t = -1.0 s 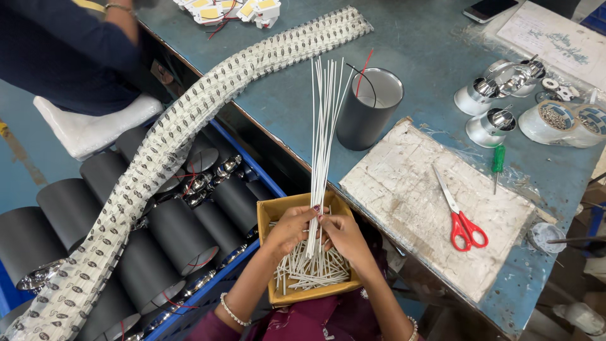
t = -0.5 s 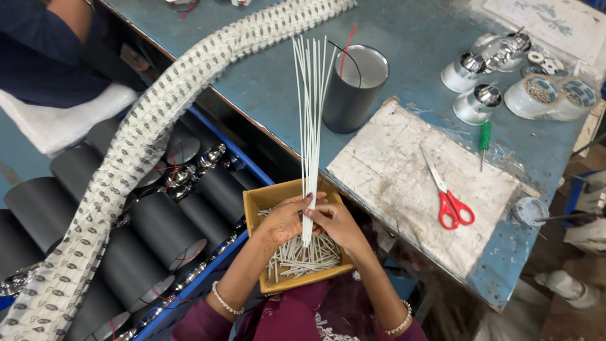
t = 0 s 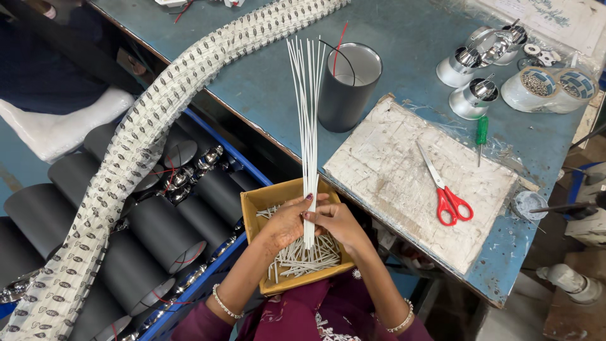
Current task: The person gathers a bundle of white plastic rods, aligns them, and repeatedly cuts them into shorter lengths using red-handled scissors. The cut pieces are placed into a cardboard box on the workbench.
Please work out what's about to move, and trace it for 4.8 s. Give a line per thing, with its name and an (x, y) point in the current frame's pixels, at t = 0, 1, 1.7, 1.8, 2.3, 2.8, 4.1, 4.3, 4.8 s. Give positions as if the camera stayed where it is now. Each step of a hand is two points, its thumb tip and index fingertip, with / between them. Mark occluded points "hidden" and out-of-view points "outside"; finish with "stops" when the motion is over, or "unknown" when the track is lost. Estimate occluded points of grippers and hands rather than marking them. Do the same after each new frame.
left hand: (310, 196)/(324, 199) (314, 199)/(322, 200) (319, 206)/(325, 206) (319, 208)/(325, 208) (320, 211)/(327, 209) (320, 209)/(326, 206) (315, 201)/(327, 207) (317, 204)/(327, 208) (321, 208)/(330, 209)
right hand: (307, 216)/(306, 222) (304, 262)/(323, 211) (301, 268)/(318, 198) (300, 266)/(316, 197) (298, 257)/(315, 191) (326, 232)/(321, 237) (316, 225)/(311, 234) stops

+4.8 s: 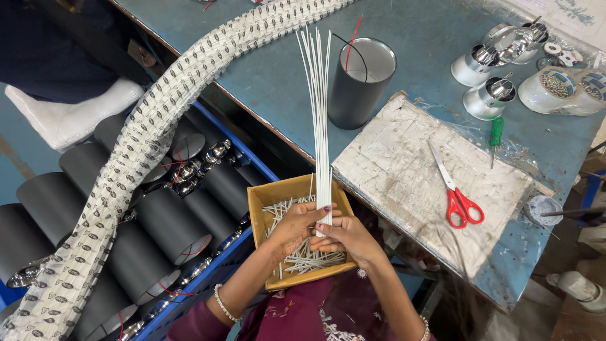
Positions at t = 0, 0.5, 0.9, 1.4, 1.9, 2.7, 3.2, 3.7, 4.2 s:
bundle of long white plastic rods: (321, 135) (319, 134) (319, 135) (320, 134) (321, 136) (319, 134) (321, 136) (321, 138) (318, 156)
left hand: (326, 206)/(334, 207) (325, 208)/(331, 208) (326, 208)/(333, 209) (328, 209)/(335, 209) (329, 212)/(335, 212) (330, 207)/(334, 209) (328, 195)/(336, 197) (327, 180)/(335, 181) (322, 199)/(326, 201)
right hand: (319, 225)/(314, 232) (332, 231)/(325, 238) (333, 238)/(327, 240) (312, 247)/(335, 209) (319, 236)/(344, 210) (324, 223)/(314, 237) (325, 227)/(319, 239) (322, 231)/(315, 247) (459, 215)/(473, 206)

